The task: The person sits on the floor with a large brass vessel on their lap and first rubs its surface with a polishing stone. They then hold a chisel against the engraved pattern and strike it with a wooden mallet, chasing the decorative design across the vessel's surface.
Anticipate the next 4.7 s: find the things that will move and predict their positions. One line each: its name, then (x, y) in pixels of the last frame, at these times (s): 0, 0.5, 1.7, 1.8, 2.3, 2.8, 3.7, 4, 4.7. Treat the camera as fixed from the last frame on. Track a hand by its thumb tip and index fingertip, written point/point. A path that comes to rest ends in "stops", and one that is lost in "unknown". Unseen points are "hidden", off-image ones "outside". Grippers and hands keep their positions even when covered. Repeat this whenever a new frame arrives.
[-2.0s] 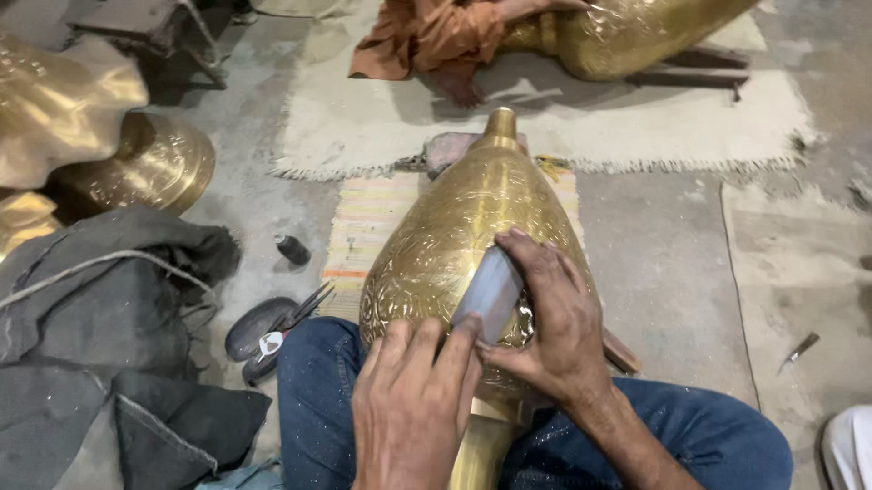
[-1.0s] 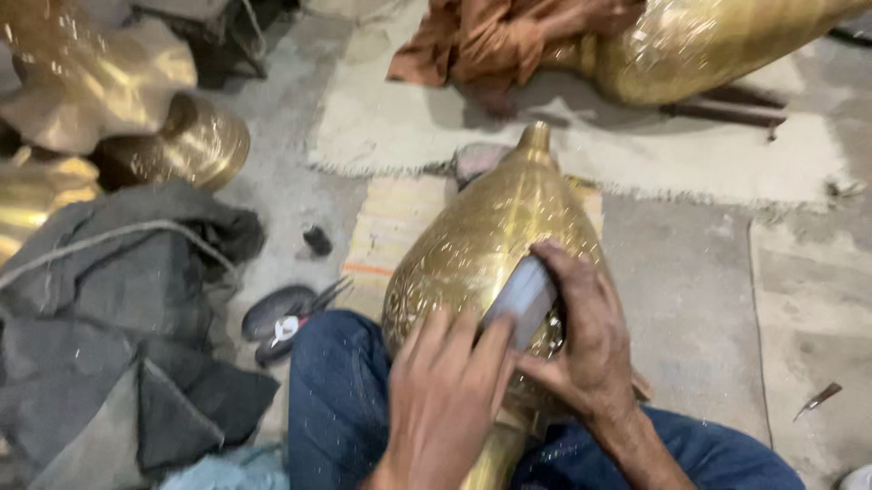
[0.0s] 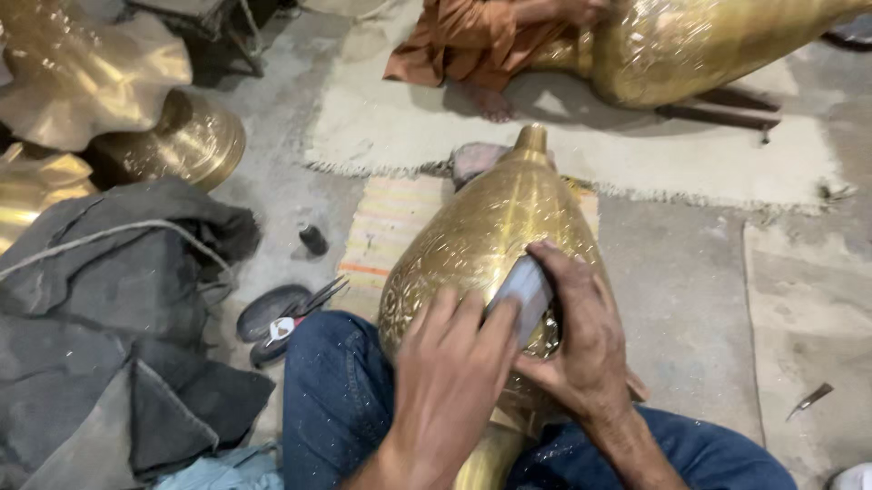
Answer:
left hand: (510, 338)/(506, 304) (502, 345)/(503, 304) (496, 338)/(496, 296) (491, 347)/(497, 301) (498, 339)/(501, 295) (493, 341)/(496, 301) (495, 328)/(506, 280) (494, 338)/(499, 295) (483, 331)/(487, 291)
right hand: (495, 336)/(543, 244) (485, 346)/(540, 244) stops

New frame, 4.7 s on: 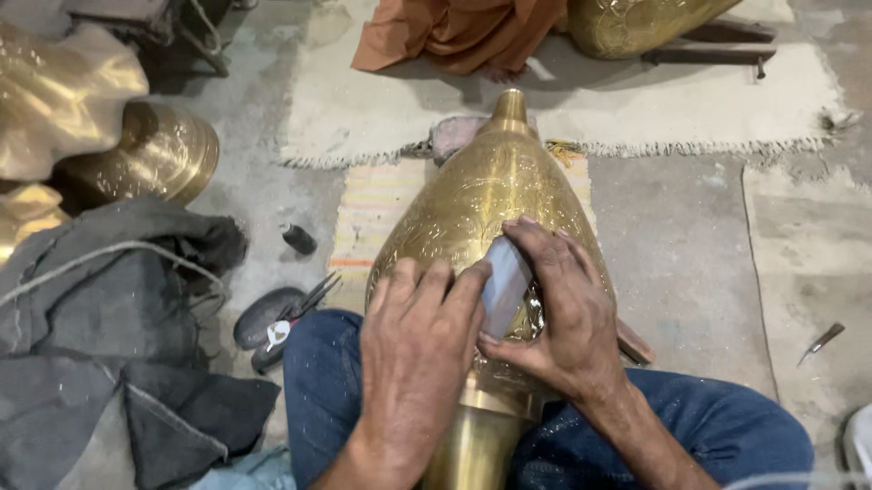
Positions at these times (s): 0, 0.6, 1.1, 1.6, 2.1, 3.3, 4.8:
left hand: (470, 317)/(468, 277) (471, 325)/(471, 280) (476, 334)/(475, 285) (482, 330)/(477, 290) (478, 330)/(477, 282) (493, 313)/(490, 276) (483, 374)/(500, 357)
right hand: (476, 337)/(513, 224) (468, 335)/(516, 223) (464, 342)/(517, 225) (470, 344)/(517, 227) (472, 341)/(517, 227) (467, 334)/(519, 221) (529, 358)/(521, 340)

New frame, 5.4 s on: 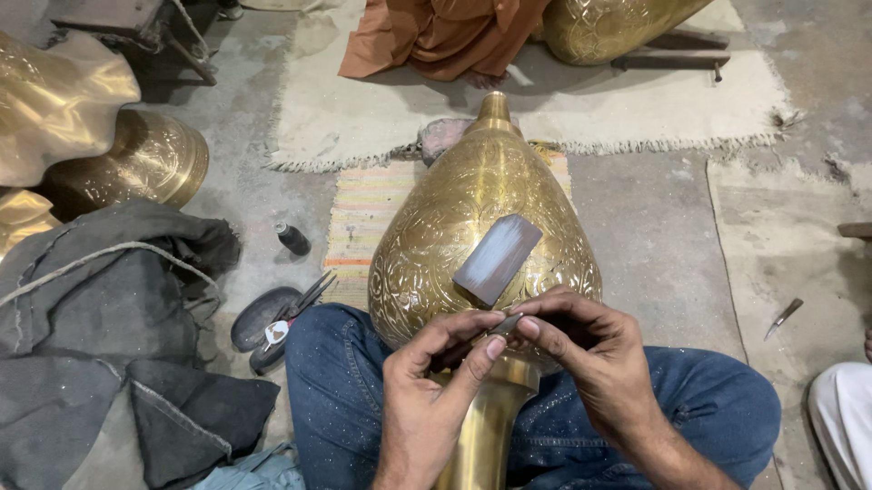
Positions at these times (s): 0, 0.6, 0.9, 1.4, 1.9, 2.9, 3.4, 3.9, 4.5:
grey rectangular sharpening stone: (497, 259) (497, 259) (497, 259) (497, 259) (489, 262) stops
left hand: (497, 349)/(495, 319) (497, 345)/(494, 316) (496, 346)/(495, 319) (453, 304)/(457, 272) (458, 308)/(466, 266) (459, 333)/(470, 276) (466, 315)/(483, 262) (463, 324)/(472, 272) (466, 320)/(476, 270)
right hand: (532, 329)/(523, 314) (530, 328)/(519, 314) (530, 328)/(519, 314) (512, 312)/(550, 242) (465, 317)/(508, 207) (459, 328)/(504, 215) stops

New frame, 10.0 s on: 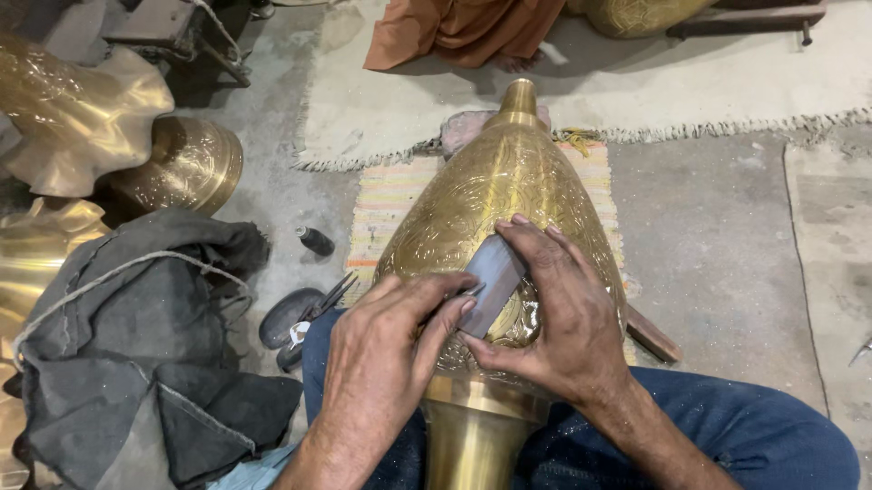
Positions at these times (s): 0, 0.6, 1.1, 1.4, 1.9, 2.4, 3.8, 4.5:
left hand: (459, 320)/(459, 294) (453, 350)/(468, 290) (456, 353)/(474, 288) (462, 343)/(478, 282) (461, 322)/(476, 269) (465, 332)/(475, 275) (464, 336)/(477, 273) (469, 330)/(481, 273)

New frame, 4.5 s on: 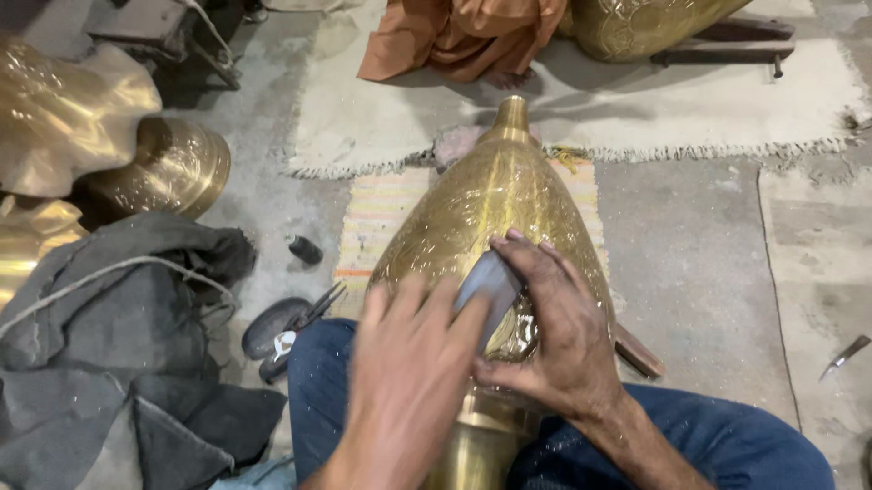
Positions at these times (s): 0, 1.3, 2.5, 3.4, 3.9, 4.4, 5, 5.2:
small metal engraving chisel: hidden hidden hidden (489, 356) (489, 358) (491, 362) (474, 405) (482, 375)
left hand: (464, 344)/(477, 288) (479, 322)/(486, 276) (494, 301)/(498, 269) (481, 367)/(492, 352) (484, 370)/(492, 358) (482, 372)/(494, 359) (473, 369)/(503, 370) (477, 383)/(502, 367)
right hand: (456, 358)/(502, 238) (456, 373)/(520, 219) (461, 361)/(538, 216) (516, 359)/(503, 339) (519, 354)/(501, 339) (519, 360)/(504, 344) (519, 365)/(510, 345) (527, 367)/(517, 344)

